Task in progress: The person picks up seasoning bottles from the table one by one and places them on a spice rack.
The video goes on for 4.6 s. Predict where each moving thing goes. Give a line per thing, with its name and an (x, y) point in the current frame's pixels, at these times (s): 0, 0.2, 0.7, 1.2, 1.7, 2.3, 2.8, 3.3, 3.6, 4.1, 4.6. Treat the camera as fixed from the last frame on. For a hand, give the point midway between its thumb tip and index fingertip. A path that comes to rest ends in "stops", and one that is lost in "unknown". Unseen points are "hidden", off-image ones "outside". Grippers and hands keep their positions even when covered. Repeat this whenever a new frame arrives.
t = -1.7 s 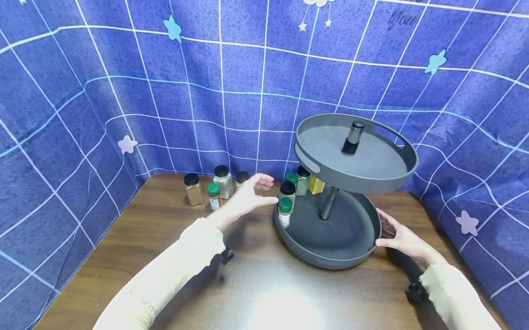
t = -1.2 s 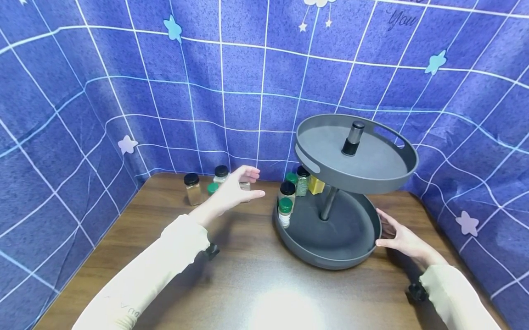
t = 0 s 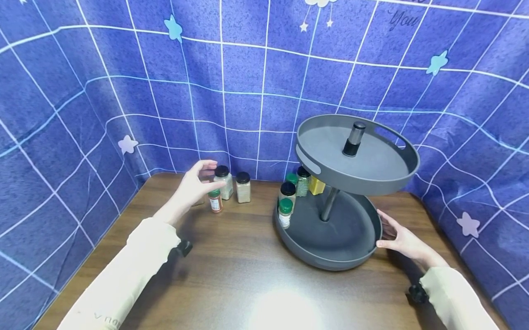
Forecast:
green-capped bottle of orange-red spice: (216, 201) (216, 201) (216, 201) (216, 201) (215, 197) (215, 198) (216, 198) (217, 200) (218, 199) (222, 197) (229, 194)
left hand: (215, 173) (211, 175) (204, 179) (208, 186) (209, 190) (210, 191) (211, 191) (212, 191) (213, 190) (217, 187) (224, 185)

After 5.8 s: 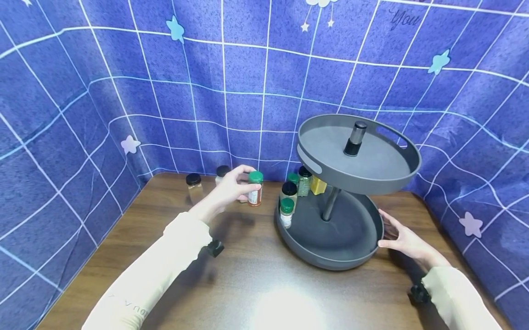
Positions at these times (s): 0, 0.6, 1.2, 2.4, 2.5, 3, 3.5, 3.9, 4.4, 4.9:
green-capped bottle of orange-red spice: (255, 189) (272, 193) (287, 205) (297, 222) (297, 223) (295, 227) (292, 226) stops
left hand: (253, 180) (273, 185) (287, 196) (296, 220) (295, 221) (295, 226) (292, 224) (290, 222) (277, 219) (276, 221)

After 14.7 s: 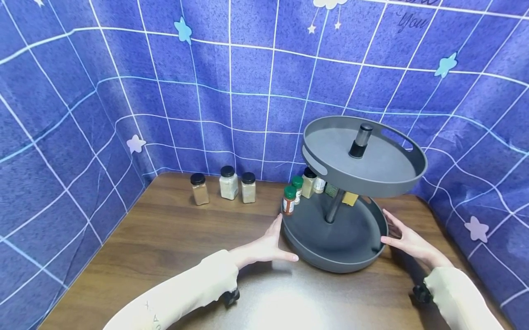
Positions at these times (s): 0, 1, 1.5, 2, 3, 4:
left hand: (283, 234) (283, 221) (283, 217) (282, 217) (272, 211) (249, 195)

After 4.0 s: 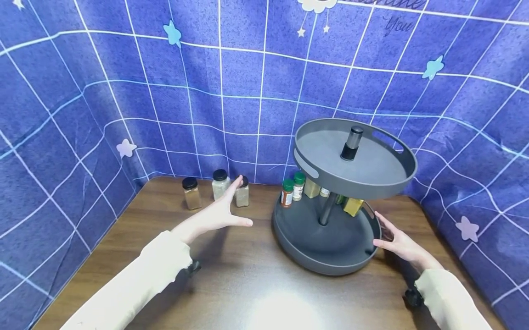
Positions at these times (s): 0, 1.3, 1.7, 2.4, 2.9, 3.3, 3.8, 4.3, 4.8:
left hand: (241, 198) (184, 175) (182, 180) (187, 185) (187, 186) (187, 186) (186, 186) (182, 183) (183, 176)

